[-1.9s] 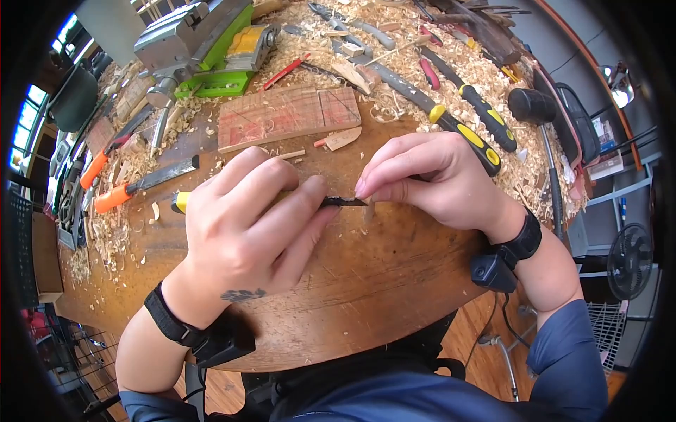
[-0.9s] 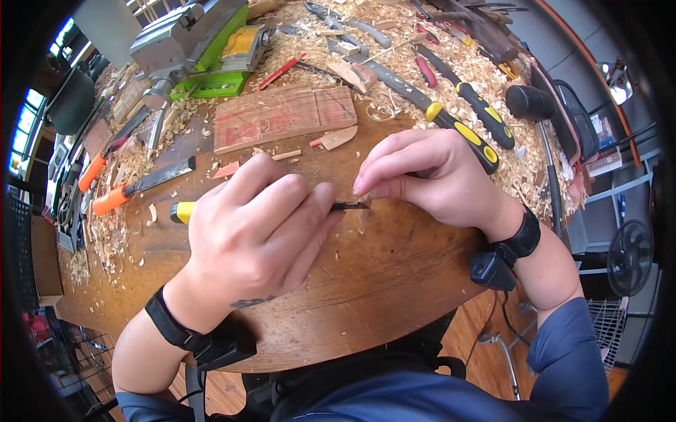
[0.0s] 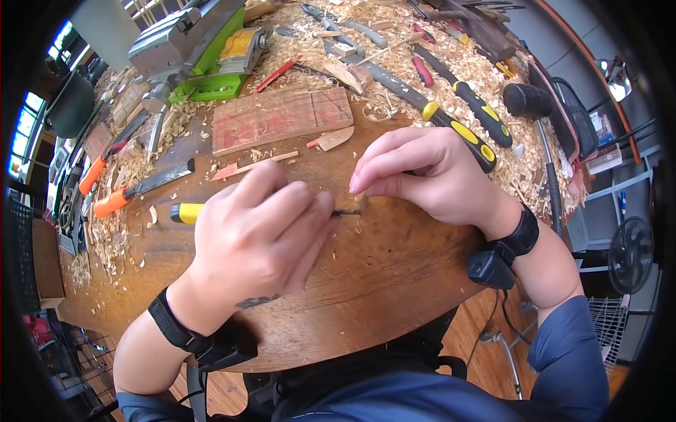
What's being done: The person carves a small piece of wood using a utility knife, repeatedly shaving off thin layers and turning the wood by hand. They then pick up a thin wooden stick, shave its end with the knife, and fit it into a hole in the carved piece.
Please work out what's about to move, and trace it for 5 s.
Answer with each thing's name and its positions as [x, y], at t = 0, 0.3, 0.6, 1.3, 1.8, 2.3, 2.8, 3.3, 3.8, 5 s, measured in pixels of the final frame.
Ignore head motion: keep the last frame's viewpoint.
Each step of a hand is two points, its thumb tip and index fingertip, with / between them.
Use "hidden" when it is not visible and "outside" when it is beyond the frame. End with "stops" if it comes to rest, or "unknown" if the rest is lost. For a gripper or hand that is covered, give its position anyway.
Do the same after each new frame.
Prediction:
left hand: [315, 224]/[323, 201] [313, 224]/[320, 205] [319, 226]/[328, 201] [314, 219]/[323, 192] [310, 217]/[321, 187] [315, 217]/[327, 187] [321, 227]/[332, 204] [319, 217]/[327, 191] [322, 221]/[330, 197] [326, 220]/[334, 197]
right hand: [368, 189]/[354, 188] [368, 194]/[355, 193] [365, 210]/[355, 202] [365, 198]/[355, 193] [367, 197]/[356, 196] [367, 198]/[356, 196] [366, 200]/[357, 199] [367, 193]/[356, 191] stops

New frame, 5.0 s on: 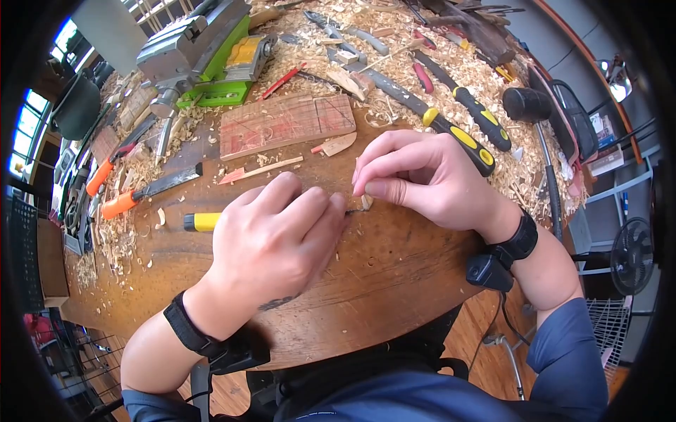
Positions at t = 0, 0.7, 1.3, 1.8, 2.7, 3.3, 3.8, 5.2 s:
yellow and black utility knife: [275, 216] [275, 209] [277, 211] [276, 214] [284, 199] [284, 199] [285, 201] [282, 207]
left hand: [329, 222]/[337, 201] [326, 211]/[335, 183] [329, 215]/[336, 190] [331, 219]/[336, 195] [326, 203]/[338, 175] [329, 204]/[340, 175] [336, 204]/[346, 181] [334, 209]/[340, 183]
right hand: [366, 193]/[356, 191] [362, 184]/[352, 179] [363, 184]/[354, 179] [363, 185]/[353, 179] [368, 186]/[357, 184] [366, 185]/[355, 182] [366, 183]/[356, 180] [364, 181]/[354, 176]

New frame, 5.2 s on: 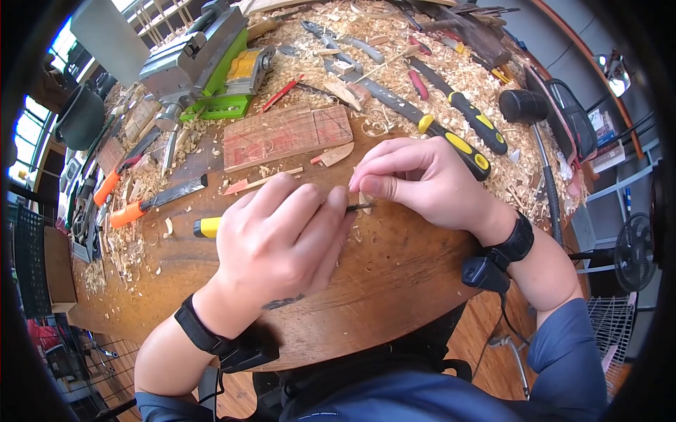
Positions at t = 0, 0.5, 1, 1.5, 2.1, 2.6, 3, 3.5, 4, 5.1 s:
left hand: [332, 218]/[337, 193] [335, 222]/[337, 211] [323, 213]/[332, 189] [326, 215]/[335, 191] [334, 219]/[336, 199] [333, 218]/[339, 194] [331, 227]/[337, 205] [327, 213]/[331, 189] [332, 224]/[333, 212] [314, 211]/[323, 188]

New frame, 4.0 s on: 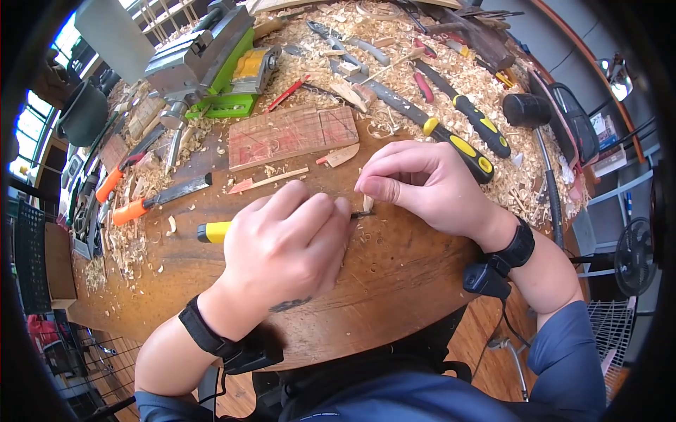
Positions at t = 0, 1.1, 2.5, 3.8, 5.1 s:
left hand: [337, 224]/[339, 213] [319, 211]/[329, 189] [323, 215]/[331, 191] [330, 218]/[332, 195] [335, 226]/[337, 207]
right hand: [364, 191]/[357, 186] [362, 191]/[356, 186] [364, 194]/[362, 190] [366, 187]/[365, 185] [369, 204]/[369, 200]

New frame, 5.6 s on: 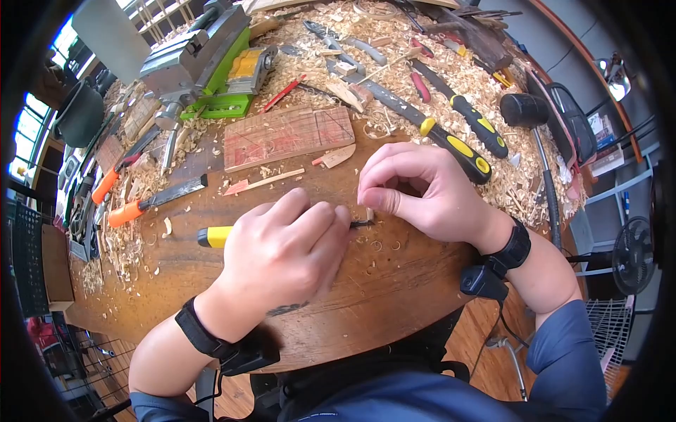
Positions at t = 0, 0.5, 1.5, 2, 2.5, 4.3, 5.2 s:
yellow and black utility knife: [285, 229] [284, 222] [287, 230] [283, 225] [255, 208] [251, 200] [243, 207]
small carved piece of wood: [370, 215] [372, 214] [364, 213] [359, 226] [361, 224] [358, 216] [350, 226]
left hand: [332, 234]/[339, 212] [332, 221]/[335, 197] [336, 236]/[341, 213] [326, 227]/[334, 204] [289, 205]/[293, 183] [290, 202]/[295, 172] [281, 209]/[287, 180]
right hand: [365, 200]/[363, 200] [365, 201]/[361, 202] [367, 201]/[362, 202] [361, 210]/[354, 204] [367, 230]/[349, 216] [363, 208]/[348, 190] [370, 234]/[348, 213]

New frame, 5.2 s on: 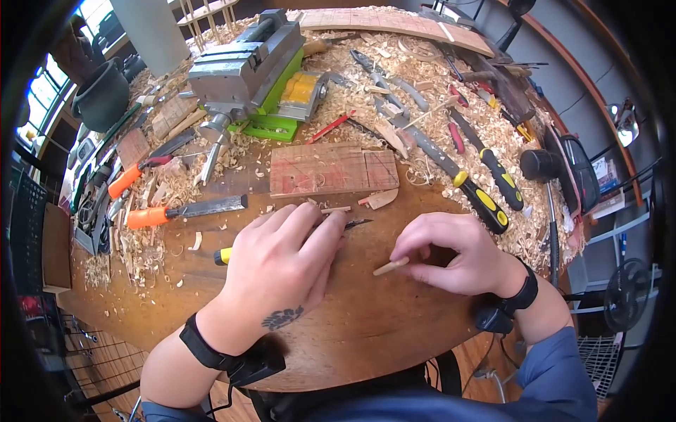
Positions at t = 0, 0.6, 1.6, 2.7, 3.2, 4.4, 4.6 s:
yellow and black utility knife: [292, 237] [299, 236] [316, 242] [315, 256] [314, 250] [314, 254] [315, 261]
left hand: [328, 243]/[340, 218] [343, 255]/[343, 234] [359, 262]/[370, 235] [358, 276]/[372, 257] [358, 260]/[370, 236] [358, 256]/[367, 236] [363, 267]/[371, 248]
right hand: [406, 273]/[391, 255] [402, 251]/[391, 241] [407, 248]/[392, 245] [409, 245]/[393, 244] [408, 245]/[393, 241] stops

